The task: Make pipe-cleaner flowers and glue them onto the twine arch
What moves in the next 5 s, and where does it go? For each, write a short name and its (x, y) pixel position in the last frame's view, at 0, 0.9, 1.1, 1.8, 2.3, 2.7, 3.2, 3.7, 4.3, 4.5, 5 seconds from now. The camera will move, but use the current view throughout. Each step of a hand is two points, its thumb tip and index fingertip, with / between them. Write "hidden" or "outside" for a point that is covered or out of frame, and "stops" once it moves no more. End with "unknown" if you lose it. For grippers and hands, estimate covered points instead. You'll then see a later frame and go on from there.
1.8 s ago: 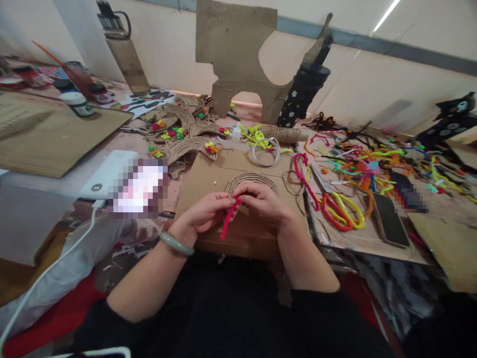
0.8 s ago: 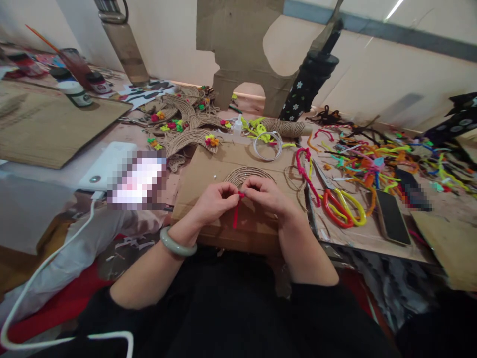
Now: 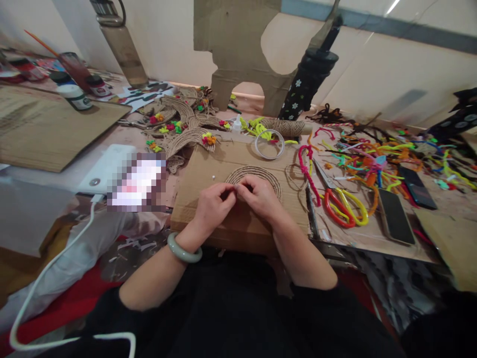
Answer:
small pink pipe-cleaner flower: (236, 188) (233, 191) (235, 197) (230, 182) (234, 185) (235, 184) (234, 187) (229, 188) (232, 186) (234, 185) (228, 182)
left hand: (234, 191)/(238, 192) (233, 190)/(231, 193) (233, 189)/(234, 190) (235, 183)/(234, 186) (233, 186)/(232, 185) (238, 186)/(236, 188) (236, 189)/(233, 194) (235, 188)/(229, 194) (233, 190)/(234, 190) (233, 190)/(236, 188) (233, 184)/(229, 183)
right hand: (236, 187)/(239, 194) (235, 194)/(234, 197) (237, 189)/(238, 193) (232, 189)/(232, 188) (236, 191)/(232, 192) (237, 186)/(237, 188) (235, 189)/(236, 193) (235, 191)/(229, 194) (236, 188)/(237, 192) (237, 184)/(240, 191) (233, 190)/(229, 190)

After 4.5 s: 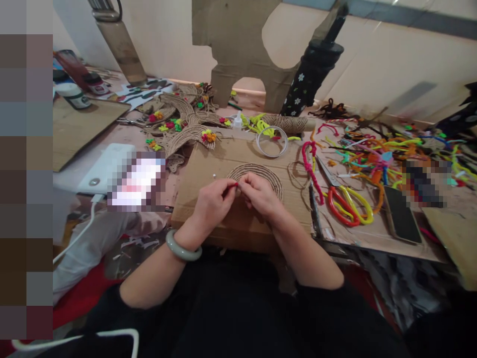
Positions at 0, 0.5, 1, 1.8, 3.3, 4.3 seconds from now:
small pink pipe-cleaner flower: (235, 184) (228, 181) (233, 184) (233, 186) (231, 187) (224, 188)
left hand: (234, 189)/(236, 187) (233, 183)/(230, 182) (235, 184)/(232, 184) (235, 184)/(233, 184) (235, 192)/(232, 192) (224, 192)/(222, 192)
right hand: (237, 183)/(241, 190) (234, 189)/(230, 189) (237, 188)/(231, 188) (237, 187)/(233, 189) (237, 189)/(235, 193) (235, 213)/(233, 205)

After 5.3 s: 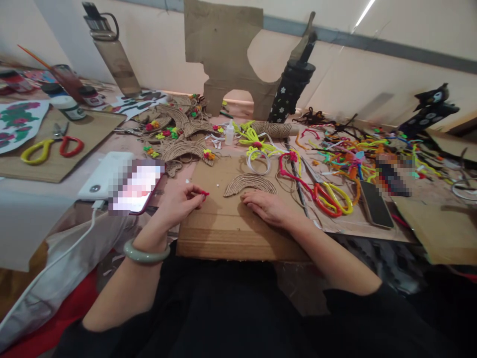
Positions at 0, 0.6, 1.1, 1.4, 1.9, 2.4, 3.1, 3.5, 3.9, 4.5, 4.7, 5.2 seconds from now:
small pink pipe-cleaner flower: (204, 193) (224, 187) (224, 187) (226, 187) (228, 190) (230, 192) (227, 191) (228, 190) (226, 192) (230, 195) (230, 189) (226, 186)
left hand: (207, 197)/(205, 197) (225, 188)/(222, 185) (226, 187)/(223, 187) (223, 183)/(225, 185) (231, 188)/(226, 189) (232, 190)/(227, 192) (230, 190)/(226, 192) (229, 196)/(227, 193) (228, 192)/(225, 193) (231, 194)/(229, 194) (230, 192)/(229, 190) (229, 185)/(225, 186)
right hand: (248, 204)/(242, 207) (244, 196)/(239, 199) (228, 187)/(222, 187) (230, 188)/(225, 190) (230, 192)/(226, 194) (232, 190)/(228, 192) (232, 188)/(229, 193) (231, 191)/(232, 196) (232, 188)/(224, 189) (232, 191)/(230, 196) (232, 190)/(230, 195) (230, 189)/(227, 193)

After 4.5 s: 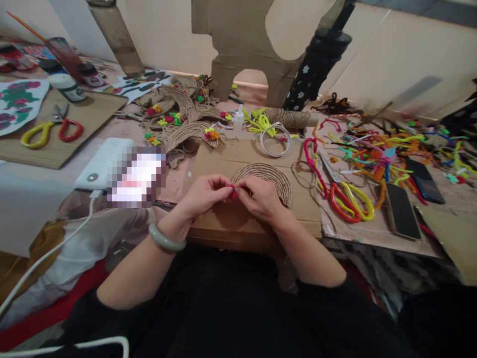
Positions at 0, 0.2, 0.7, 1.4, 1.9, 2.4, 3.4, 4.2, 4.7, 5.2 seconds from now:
small pink pipe-cleaner flower: (235, 192) (235, 185) (231, 182) (233, 182) (233, 184) (234, 183) (235, 182) (233, 185) (234, 181) (235, 185)
left hand: (236, 191)/(233, 191) (235, 189)/(234, 186) (234, 181)/(230, 181) (237, 183)/(233, 181) (236, 186)/(231, 181) (234, 184)/(231, 185) (239, 187)/(236, 183) (235, 182)/(231, 185) (238, 185)/(234, 183) (242, 189)/(238, 187)
right hand: (237, 188)/(235, 193) (238, 186)/(235, 191) (236, 185)/(231, 189) (238, 183)/(234, 186) (237, 185)/(234, 183) (237, 186)/(236, 186) (236, 183)/(238, 183) (239, 186)/(238, 190) (238, 183)/(236, 187) (239, 184)/(238, 186)

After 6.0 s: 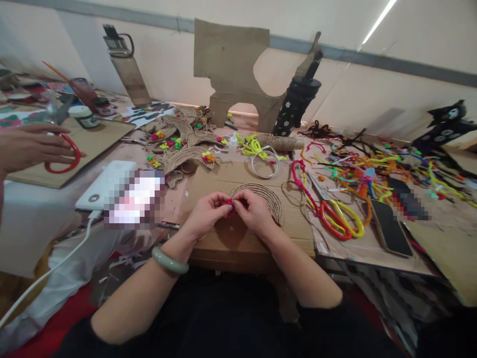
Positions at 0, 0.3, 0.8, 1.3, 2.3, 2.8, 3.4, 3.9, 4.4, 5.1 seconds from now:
small pink pipe-cleaner flower: (230, 202) (227, 201) (242, 197) (268, 202) hidden hidden (259, 199) stops
long pink pipe cleaner with looped end: (300, 185) (300, 185) (300, 185) (300, 185) (300, 185) (300, 185) (300, 185) (300, 185) (297, 181) (336, 179)
left hand: (238, 207)/(231, 203) (233, 205)/(228, 202) (229, 207)/(227, 200) (208, 218)/(209, 211) (213, 228)/(216, 221) (211, 229)/(215, 222) (211, 227)/(213, 220) (219, 231)/(219, 220) (234, 236)/(234, 227) (237, 254)/(237, 244)
right hand: (234, 203)/(233, 204) (234, 205)/(228, 201) (243, 199)/(242, 197) (269, 203)/(269, 199) (202, 167)/(202, 154) (199, 148)/(202, 139) (225, 171)/(223, 162) (300, 175)/(303, 171) (297, 181)/(297, 182) (349, 188)/(340, 185)

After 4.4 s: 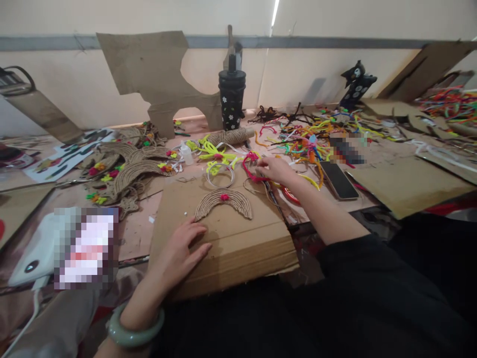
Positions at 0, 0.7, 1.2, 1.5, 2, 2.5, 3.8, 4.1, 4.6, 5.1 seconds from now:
long pink pipe cleaner with looped end: (250, 169) (263, 153) (268, 160) (207, 234) (221, 233) (201, 239) (234, 259) (234, 244) hidden hidden
left hand: (207, 243)/(206, 233) (206, 262)/(208, 251) (229, 274)/(230, 270) (242, 243)/(241, 233) (222, 222)/(219, 231) (175, 214)/(178, 223) (236, 279)/(242, 297) (218, 269)/(224, 284) (215, 259)/(216, 268) (220, 275)/(222, 259)
right hand: (255, 168)/(256, 168) (288, 162)/(282, 162) (287, 185)/(279, 180) (251, 234)/(243, 230) (261, 241)/(253, 240) (260, 262)/(258, 266) (259, 252)/(246, 242) (250, 215)/(241, 216) (242, 152)/(236, 149) (244, 148)/(241, 148)

